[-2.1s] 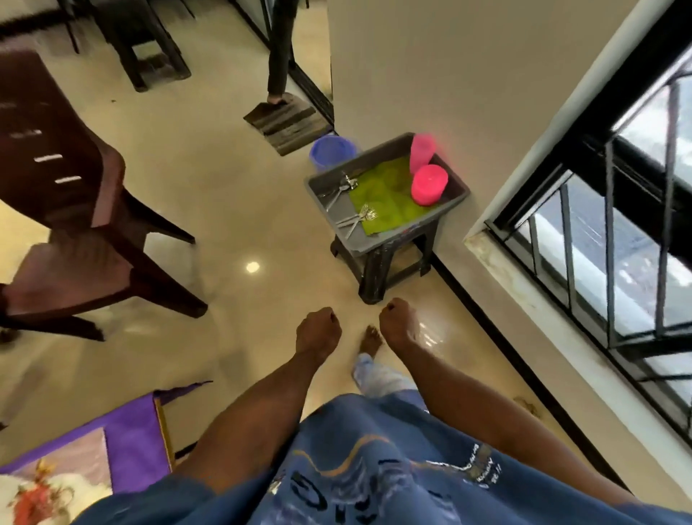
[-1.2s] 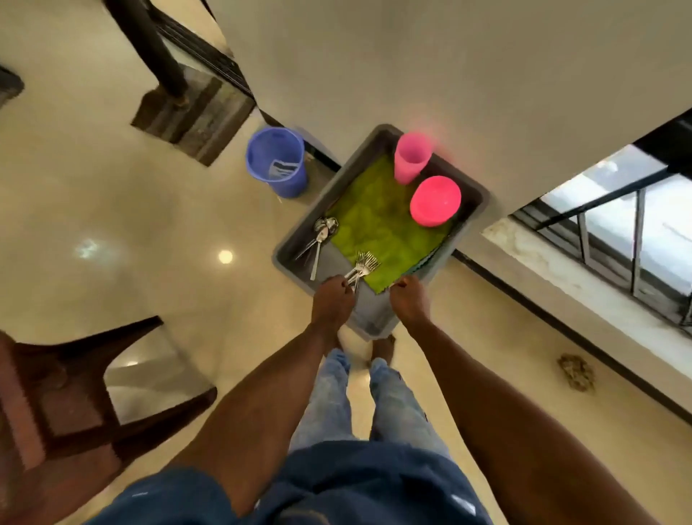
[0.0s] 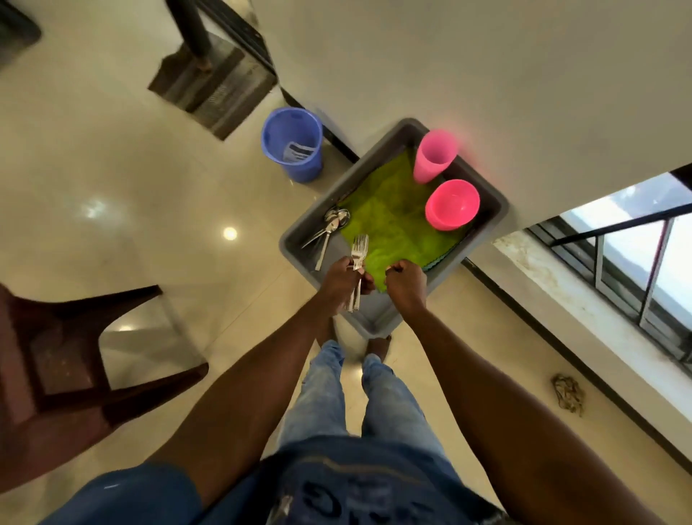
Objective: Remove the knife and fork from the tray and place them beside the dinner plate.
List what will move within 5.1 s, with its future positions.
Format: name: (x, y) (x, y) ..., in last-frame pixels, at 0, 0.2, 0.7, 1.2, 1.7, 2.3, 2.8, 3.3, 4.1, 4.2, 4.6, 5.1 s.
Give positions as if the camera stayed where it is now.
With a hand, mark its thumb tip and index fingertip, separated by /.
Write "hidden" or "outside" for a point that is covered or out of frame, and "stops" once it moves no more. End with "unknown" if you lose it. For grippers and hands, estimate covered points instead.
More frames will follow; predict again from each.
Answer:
bunch of steel forks: (358, 268) (320, 295) (132, 447) outside outside outside outside outside outside outside outside outside
left hand: (363, 270)/(366, 266) (331, 293)/(337, 282) (181, 380)/(180, 381) outside outside outside outside outside outside outside outside outside
right hand: (393, 275)/(391, 283) (363, 276)/(360, 284) (210, 344)/(211, 356) (23, 495)/(32, 503) outside outside outside outside outside outside outside outside

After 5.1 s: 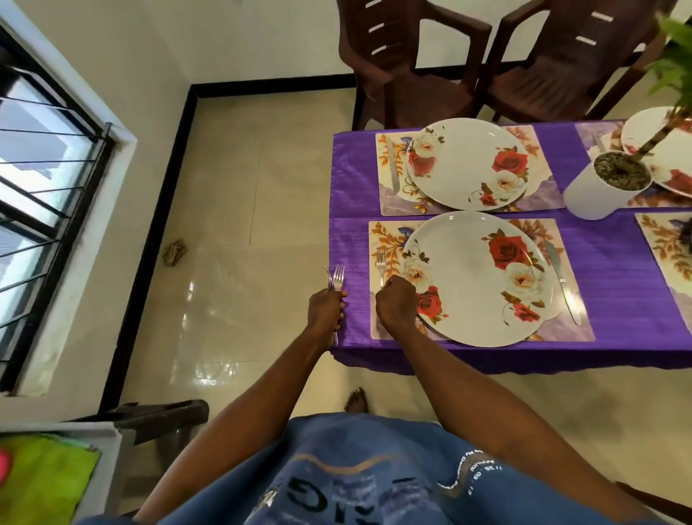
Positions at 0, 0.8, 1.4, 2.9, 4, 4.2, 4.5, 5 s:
bunch of steel forks: (336, 297) (416, 290) (613, 329) (661, 286) outside outside outside hidden
steel fork: hidden hidden (641, 318) (680, 267) hidden hidden (684, 279) (684, 279)
left hand: (341, 293)/(345, 301) (423, 292)/(426, 291) (639, 317)/(644, 320) (665, 273)/(674, 272) outside outside outside outside
right hand: (383, 284)/(386, 286) (445, 289)/(438, 294) (661, 328)/(655, 329) outside outside outside outside outside

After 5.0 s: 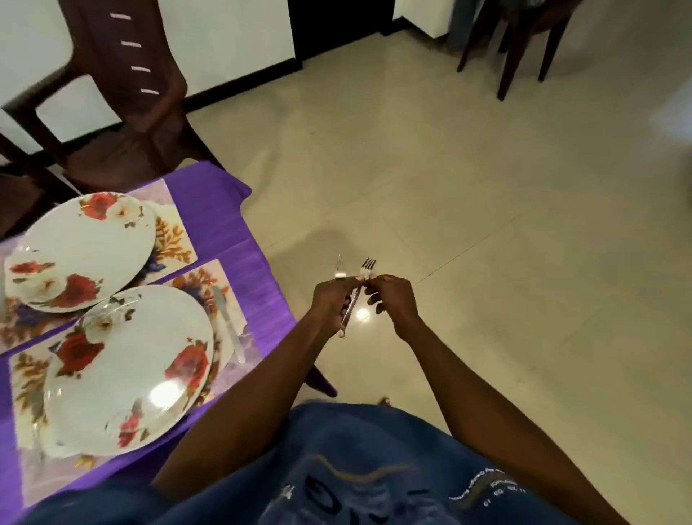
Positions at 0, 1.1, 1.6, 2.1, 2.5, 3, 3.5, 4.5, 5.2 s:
steel fork: (341, 284) (295, 151) (204, 99) (142, 121) (92, 166) (133, 215) (155, 201) (161, 211) (160, 212)
steel fork: (358, 290) (313, 126) (218, 77) (136, 98) (75, 151) (73, 203) (97, 215) (92, 223) (43, 226)
left hand: (363, 279)/(361, 285) (291, 142)/(294, 136) (201, 91)/(203, 87) (136, 113)/(134, 110) (88, 166)/(83, 157) (130, 213)/(133, 217) (153, 207)/(157, 205) (159, 217)/(173, 222) (86, 219)/(95, 227)
right hand: (370, 284)/(365, 290) (316, 131)/(313, 132) (224, 79)/(222, 81) (143, 101)/(143, 99) (82, 151)/(90, 153) (87, 206)/(97, 207) (104, 219)/(114, 223) (100, 228)/(108, 228) (49, 235)/(62, 235)

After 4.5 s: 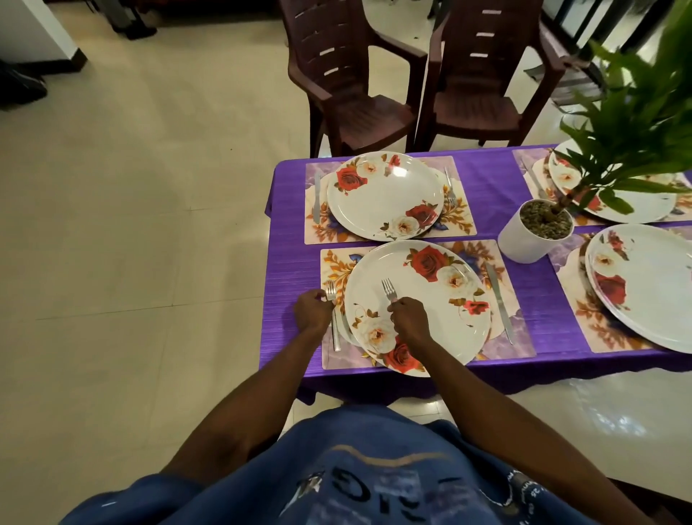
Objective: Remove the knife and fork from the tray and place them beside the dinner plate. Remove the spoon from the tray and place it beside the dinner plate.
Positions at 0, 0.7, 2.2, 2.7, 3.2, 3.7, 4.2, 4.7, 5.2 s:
steel fork: (393, 299) (430, 291) (590, 301) (590, 300) (619, 296) (653, 291) hidden hidden hidden
left hand: (334, 299)/(325, 294) (384, 273)/(383, 276) (581, 297)/(575, 301) (578, 295)/(575, 301) (643, 260)/(629, 268) outside outside outside outside
right hand: (392, 305)/(388, 312) (432, 294)/(423, 297) (646, 286)/(637, 297) (644, 285)/(633, 294) (683, 280)/(668, 285) outside outside outside outside

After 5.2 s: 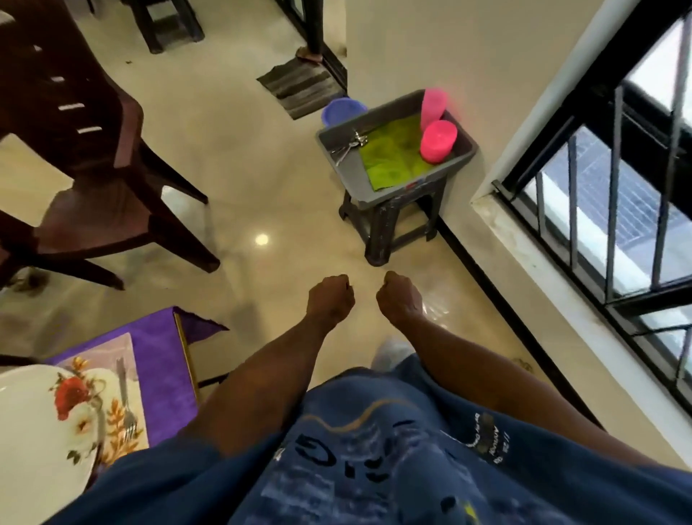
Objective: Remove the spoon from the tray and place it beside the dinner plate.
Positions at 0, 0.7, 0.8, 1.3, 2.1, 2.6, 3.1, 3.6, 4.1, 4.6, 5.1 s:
bunch of steel spoons: (350, 147) (350, 147) (350, 147) (350, 147) (348, 142) (351, 126) (306, 89) (199, 93) (108, 167) (29, 221) outside
left hand: (348, 286)/(343, 291) (326, 144)/(323, 148) (327, 140)/(325, 143) (319, 114)/(320, 118) (322, 120)/(326, 123) (319, 110)/(325, 114) (281, 92)/(286, 89) (178, 108)/(179, 105) (81, 186)/(80, 182) (16, 249)/(21, 247) outside
right hand: (387, 287)/(384, 287) (362, 147)/(361, 151) (365, 149)/(366, 153) (346, 126)/(344, 134) (343, 132)/(343, 139) (352, 124)/(347, 115) (305, 86)/(298, 81) (193, 93)/(186, 90) (99, 174)/(96, 174) (16, 228)/(20, 229) outside

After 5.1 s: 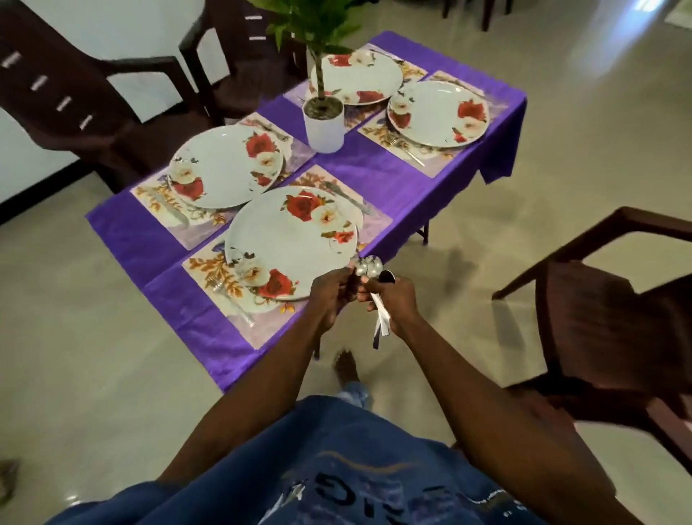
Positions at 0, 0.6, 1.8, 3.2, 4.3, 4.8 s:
bunch of steel spoons: (377, 297) (376, 186) (392, 144) (392, 151) (396, 153) (397, 154)
steel spoon: hidden (330, 203) (346, 180) (336, 192) stops
left hand: (352, 274)/(359, 281) (324, 182)/(331, 187) (358, 179)/(347, 185) (347, 186)/(340, 197) (354, 192)/(346, 196) (355, 196)/(346, 199)
right hand: (362, 284)/(362, 284) (366, 187)/(368, 190) (372, 148)/(373, 152) (371, 157)/(373, 160) stops

